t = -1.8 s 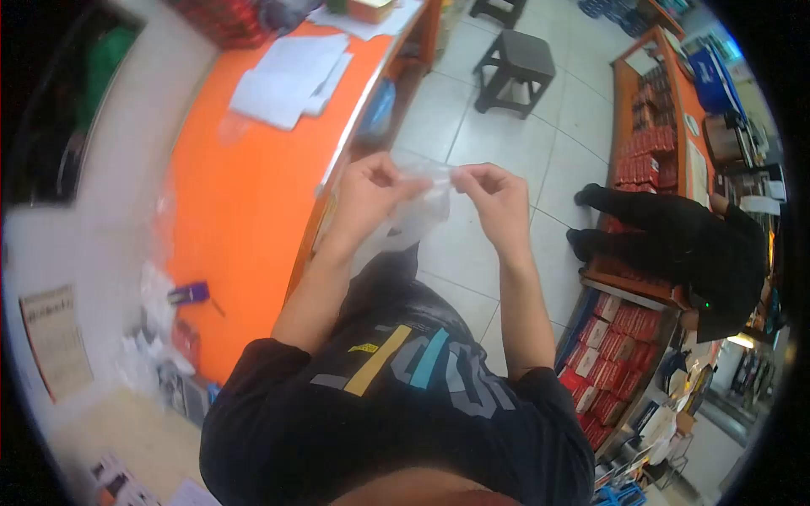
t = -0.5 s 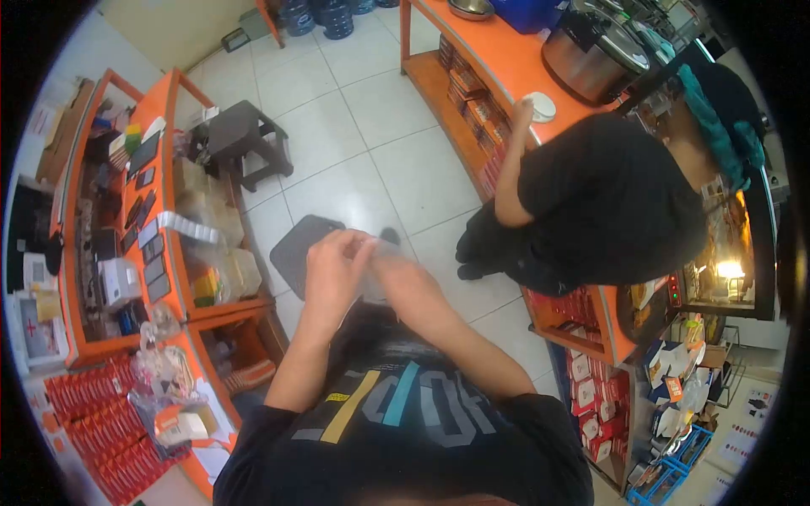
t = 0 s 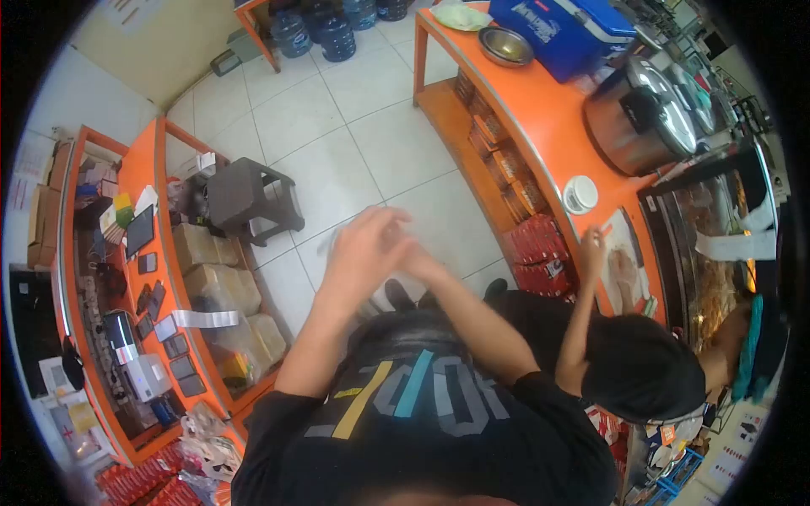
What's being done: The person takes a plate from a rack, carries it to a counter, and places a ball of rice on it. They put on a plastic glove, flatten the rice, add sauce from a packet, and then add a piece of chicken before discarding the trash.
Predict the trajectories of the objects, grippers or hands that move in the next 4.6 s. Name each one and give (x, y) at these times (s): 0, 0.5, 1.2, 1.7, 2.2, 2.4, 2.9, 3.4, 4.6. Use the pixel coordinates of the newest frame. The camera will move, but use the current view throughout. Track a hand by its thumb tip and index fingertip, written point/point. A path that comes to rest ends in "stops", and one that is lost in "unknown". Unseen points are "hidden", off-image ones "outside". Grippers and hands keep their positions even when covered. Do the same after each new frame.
left hand: (406, 238)/(400, 223) (412, 46)/(410, 44) outside outside outside outside outside outside (450, 5)/(452, 7)
right hand: (378, 239)/(362, 224) (431, 34)/(407, 31) outside outside outside outside outside outside (460, 11)/(462, 15)

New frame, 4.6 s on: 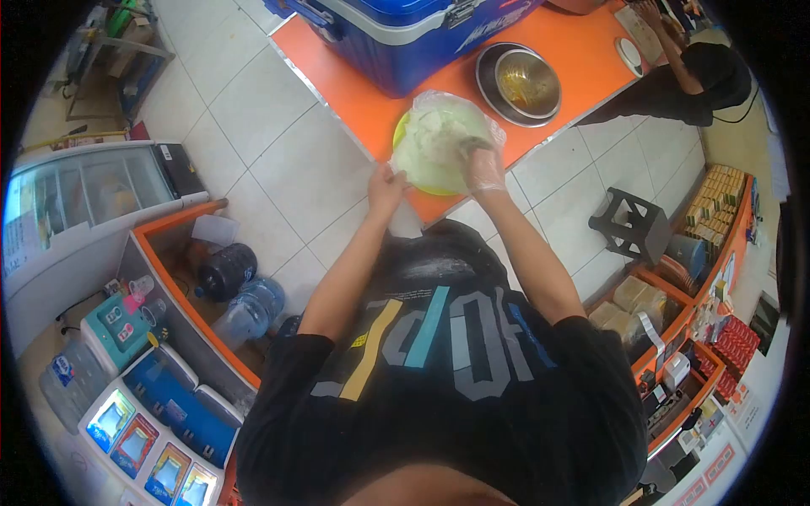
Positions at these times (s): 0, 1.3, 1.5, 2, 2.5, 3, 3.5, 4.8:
green plate with paper liner and rice: (443, 147) (441, 146) (440, 147) (440, 150) (441, 152) (421, 146) (406, 157) (402, 157)
left hand: (403, 171)/(401, 166) (399, 167)/(396, 162) (396, 168)/(393, 162) (395, 166)/(392, 157) (390, 147)/(381, 146) (385, 152)/(383, 156) (367, 152)/(362, 151) (313, 324)/(324, 325)
right hand: (457, 153)/(456, 148) (446, 142)/(446, 141) (440, 134)/(440, 133) (467, 137)/(464, 132) (446, 145)/(446, 141) (452, 119)/(454, 106) (456, 144)/(463, 145) (220, 263)/(221, 254)

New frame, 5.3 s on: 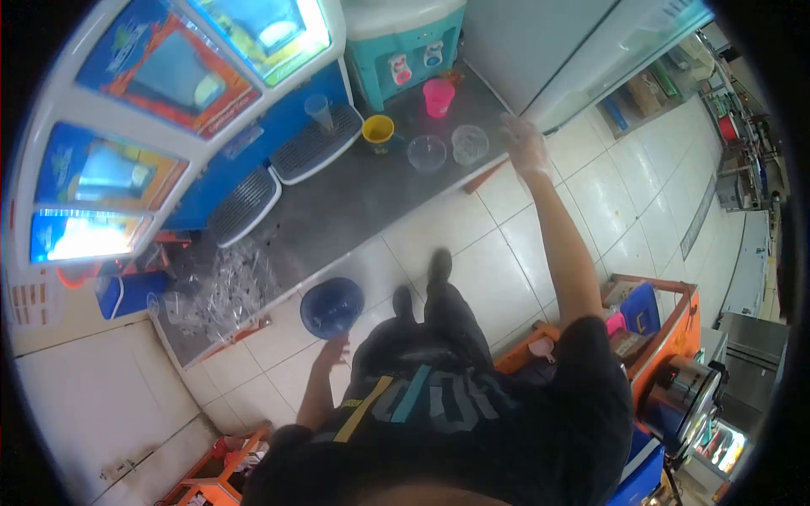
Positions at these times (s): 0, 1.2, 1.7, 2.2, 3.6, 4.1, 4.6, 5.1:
orange sauce packet: hidden (585, 270) (550, 470) (531, 487) stops
left hand: (345, 338)/(348, 335) (570, 249)/(575, 249) (564, 459)/(559, 456) (539, 480)/(535, 475) (541, 487)/(542, 482) stops
right hand: (505, 132)/(509, 117) (596, 281)/(589, 286) (547, 482)/(539, 484) (526, 500)/(524, 498) (536, 491)/(534, 487) stops

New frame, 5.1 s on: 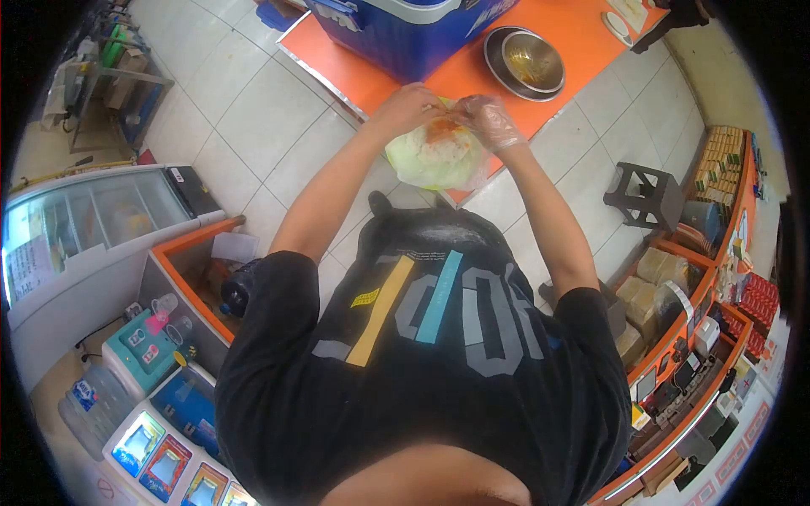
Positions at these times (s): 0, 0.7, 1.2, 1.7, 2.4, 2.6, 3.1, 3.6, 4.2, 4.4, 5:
left hand: (441, 116)/(440, 109) (431, 113)/(436, 108) (437, 110)/(439, 106) (438, 111)/(441, 106) (445, 112)/(447, 109) (447, 116)/(448, 111) (436, 114)/(436, 110) (437, 112)/(437, 108) (436, 114)/(431, 110) (426, 108)/(423, 106) (425, 110)/(425, 110)
right hand: (455, 118)/(458, 111) (460, 123)/(463, 117) (459, 123)/(461, 114) (454, 117)/(458, 110) (448, 117)/(449, 111) (442, 119)/(447, 114) (454, 130)/(464, 130) (456, 128)/(467, 125) (456, 121)/(460, 118) (466, 123)/(472, 124) (450, 120)/(457, 113)

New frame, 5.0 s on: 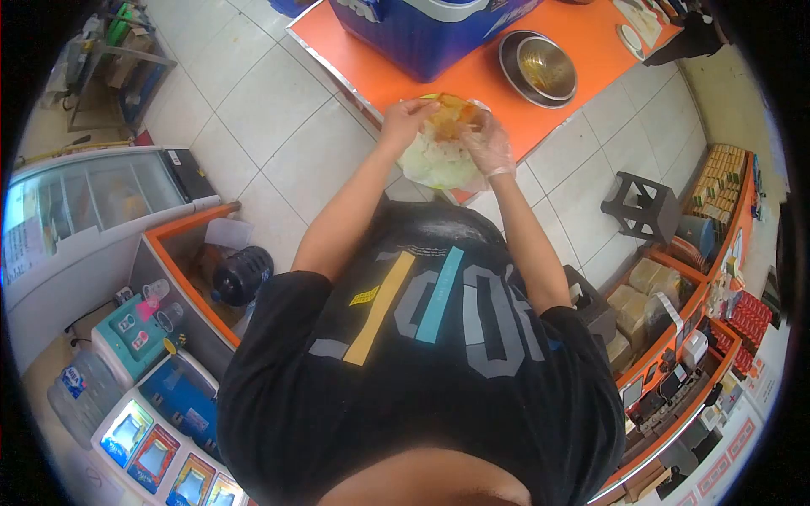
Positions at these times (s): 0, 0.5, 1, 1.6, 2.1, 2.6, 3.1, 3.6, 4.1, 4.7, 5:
orange sauce packet: (451, 116) (444, 120) (449, 125) (459, 110) (419, 226) (418, 449) (397, 462) (355, 464) hidden hidden hidden
left hand: (437, 108)/(436, 108) (440, 108)/(439, 107) (449, 113)/(445, 108) (372, 252)/(378, 266) (486, 368)/(492, 358) (512, 448)/(517, 431) (498, 446)/(498, 435) (472, 487)/(475, 478) (442, 498)/(445, 491) (419, 446)/(422, 440) (426, 371)/(425, 364)
right hand: (463, 121)/(469, 113) (458, 141)/(465, 138) (457, 118)/(463, 114) (477, 116)/(476, 108) (435, 228)/(421, 211) (427, 447)/(416, 441) (398, 462)/(396, 459) (362, 462)/(359, 460) (423, 456)/(421, 453) (541, 402)/(531, 394) (633, 392)/(625, 382)

